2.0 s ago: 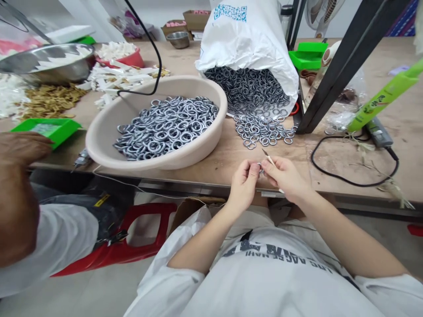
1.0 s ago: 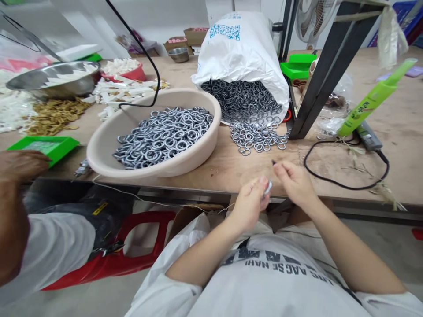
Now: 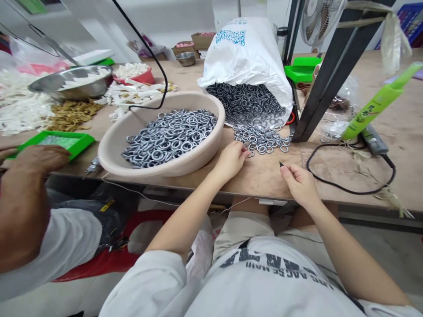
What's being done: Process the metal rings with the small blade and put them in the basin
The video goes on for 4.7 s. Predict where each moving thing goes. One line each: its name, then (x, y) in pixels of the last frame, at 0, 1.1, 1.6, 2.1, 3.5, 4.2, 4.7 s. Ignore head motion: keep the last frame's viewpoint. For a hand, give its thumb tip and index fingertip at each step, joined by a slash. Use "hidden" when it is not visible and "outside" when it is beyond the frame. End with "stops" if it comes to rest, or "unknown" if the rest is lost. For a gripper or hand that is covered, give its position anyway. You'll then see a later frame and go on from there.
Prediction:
small blade with white handle: (282, 166) (285, 177) (272, 184) (271, 187) (268, 161) (273, 170) (283, 172)
bunch of metal rings: (251, 154) (270, 186) (268, 177) (268, 181) hidden (263, 185) (263, 183)
left hand: (250, 153)/(248, 155) (272, 176)/(270, 191) (266, 167)/(265, 186) (268, 169)/(265, 188) (244, 165)/(250, 174) (267, 176)/(263, 191) (267, 176)/(262, 191)
right hand: (282, 169)/(284, 178) (274, 179)/(273, 181) (271, 188)/(278, 194) (268, 193)/(281, 201) (257, 163)/(258, 171) (265, 172)/(266, 178) (272, 177)/(276, 183)

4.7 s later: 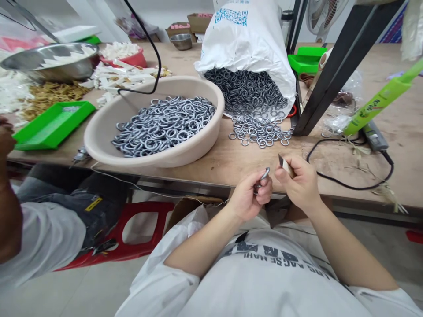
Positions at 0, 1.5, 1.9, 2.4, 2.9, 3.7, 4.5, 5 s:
small blade with white handle: (285, 165) (275, 168) (265, 175) (264, 179) (262, 143) (278, 165) (277, 147) (278, 164)
bunch of metal rings: (264, 176) (268, 165) (257, 173) (260, 175) (250, 178) (262, 172) (261, 179) (263, 174)
left hand: (268, 169)/(262, 184) (263, 161)/(265, 172) (258, 159)/(259, 178) (260, 162)/(260, 179) (250, 165)/(256, 172) (264, 162)/(265, 175) (266, 168)/(269, 180) (262, 163)/(266, 170)
right hand: (273, 170)/(277, 177) (267, 168)/(266, 168) (266, 175)/(267, 184) (261, 185)/(274, 194) (260, 145)/(264, 143) (269, 162)/(267, 163) (270, 149)/(273, 148) (269, 163)/(268, 169)

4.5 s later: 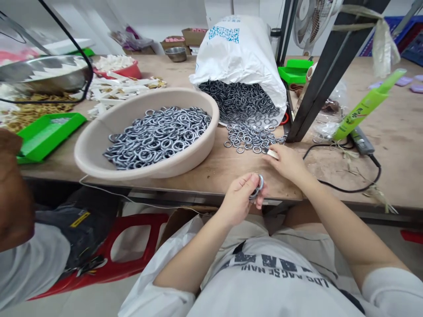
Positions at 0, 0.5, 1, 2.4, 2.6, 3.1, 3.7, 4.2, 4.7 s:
small blade with white handle: (272, 153) (273, 171) (273, 170) (259, 180) (254, 154) (261, 170) (257, 184) (275, 148) (264, 142)
bunch of metal rings: (257, 187) (258, 181) (262, 179) (249, 199) (245, 188) (248, 179) (250, 187) (254, 196) (236, 182)
left hand: (261, 176)/(265, 187) (257, 171)/(261, 177) (263, 176)/(261, 186) (255, 179)/(252, 192) (248, 178)/(250, 191) (246, 170)/(251, 176) (253, 174)/(252, 188) (259, 185)/(261, 195) (236, 170)/(242, 172)
right hand: (265, 156)/(268, 154) (264, 170)/(264, 176) (264, 174)/(265, 177) (252, 183)/(254, 179) (246, 161)/(253, 164) (252, 171)/(253, 178) (256, 188)/(263, 193) (267, 149)/(271, 151) (256, 146)/(260, 152)

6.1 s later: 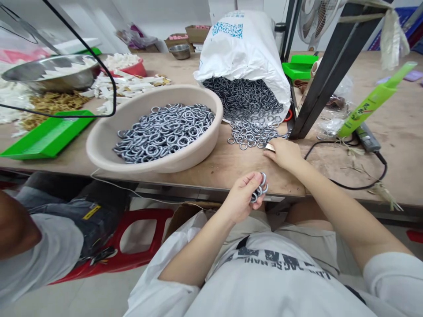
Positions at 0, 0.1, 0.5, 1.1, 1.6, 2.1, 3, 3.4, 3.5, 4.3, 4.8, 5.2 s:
small blade with white handle: (270, 147) (268, 146) (279, 175) (272, 183) (281, 156) (274, 158) (276, 159) (279, 173) (276, 171) (277, 157) (247, 147) (265, 168)
bunch of metal rings: (259, 188) (253, 186) (263, 182) (261, 188) (269, 206) hidden hidden hidden hidden hidden hidden hidden
few metal rings: hidden hidden hidden hidden hidden hidden (245, 149) (269, 173) (268, 178) (273, 198) (237, 172) (252, 168)
left hand: (262, 174)/(264, 183) (256, 170)/(261, 177) (264, 170)/(265, 178) (263, 175)/(264, 189) (272, 188)/(268, 208) (176, 121)/(167, 123) (244, 152)/(244, 151) (271, 171)/(268, 184) (269, 170)/(266, 185) (269, 180)/(266, 198) (238, 169)/(242, 165) (251, 164)/(251, 176)
right hand: (266, 150)/(271, 148) (266, 149)/(270, 149) (269, 177)/(269, 178) (270, 187)/(276, 191) (280, 161)/(289, 175) (275, 160)/(279, 171) (277, 162)/(277, 169) (267, 179)/(267, 172) (271, 173)/(268, 174) (275, 163)/(280, 175) (243, 150)/(246, 152) (254, 171)/(257, 165)

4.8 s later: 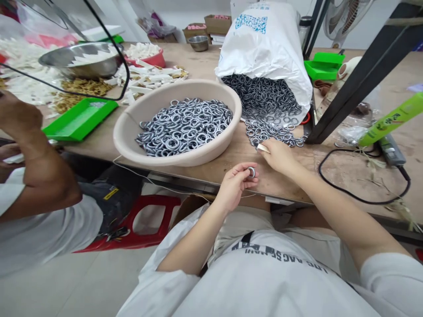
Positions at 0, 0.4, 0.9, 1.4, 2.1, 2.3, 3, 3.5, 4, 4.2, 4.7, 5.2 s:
small blade with white handle: (262, 148) (282, 173) (272, 181) (268, 146) (294, 149) (293, 153) (306, 154) (306, 143) (289, 157) (314, 152) (310, 149) (308, 145)
few metal rings: (251, 173) (268, 172) (269, 175) (260, 172) (274, 163) (286, 155) (292, 156) (294, 164) hidden hidden hidden hidden
few metal rings: hidden hidden hidden hidden hidden hidden hidden hidden (286, 150) (297, 153) (299, 150) (297, 153)
left hand: (254, 170)/(257, 166) (268, 168)/(266, 179) (269, 172)/(265, 185) (261, 167)/(263, 177) (282, 145)/(283, 158) (288, 149)/(284, 163) (295, 146)/(289, 165) (290, 147)/(283, 169) (249, 129)/(250, 120) (295, 157)/(295, 152) (303, 144)/(298, 154) (300, 145)/(297, 154)
right hand: (258, 151)/(260, 153) (271, 175)/(273, 169) (271, 186)/(278, 195) (266, 149)/(268, 145) (285, 148)/(283, 152) (287, 156)/(283, 154) (297, 155)/(298, 163) (299, 143)/(299, 153) (288, 156)/(290, 148) (306, 154)/(305, 146) (303, 149)/(298, 145) (299, 142)/(292, 147)

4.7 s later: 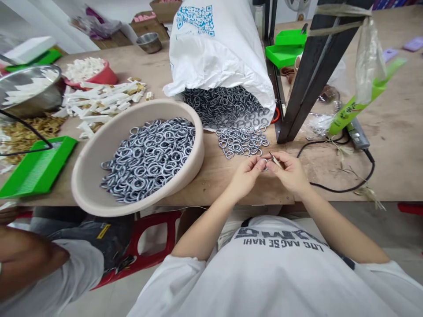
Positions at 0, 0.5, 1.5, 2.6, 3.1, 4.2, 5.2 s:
small blade with white handle: (276, 161) (270, 161) (268, 159) (271, 166) (271, 164) (262, 175) (266, 161)
few metal rings: (265, 164) (261, 171) (255, 169) (240, 157) (261, 168) (257, 167) hidden
metal ring: hidden hidden hidden hidden hidden (278, 162) (252, 166)
left hand: (266, 160)/(266, 167) (260, 166)/(263, 170) (257, 163)/(255, 177) (242, 156)/(245, 161) (260, 159)/(264, 172) (258, 159)/(255, 177) (248, 165)/(252, 174)
right hand: (267, 163)/(264, 157) (260, 161)/(257, 164) (265, 163)/(263, 170) (260, 166)/(261, 173) (263, 164)/(261, 164) (260, 181)/(272, 185) (256, 160)/(258, 167)

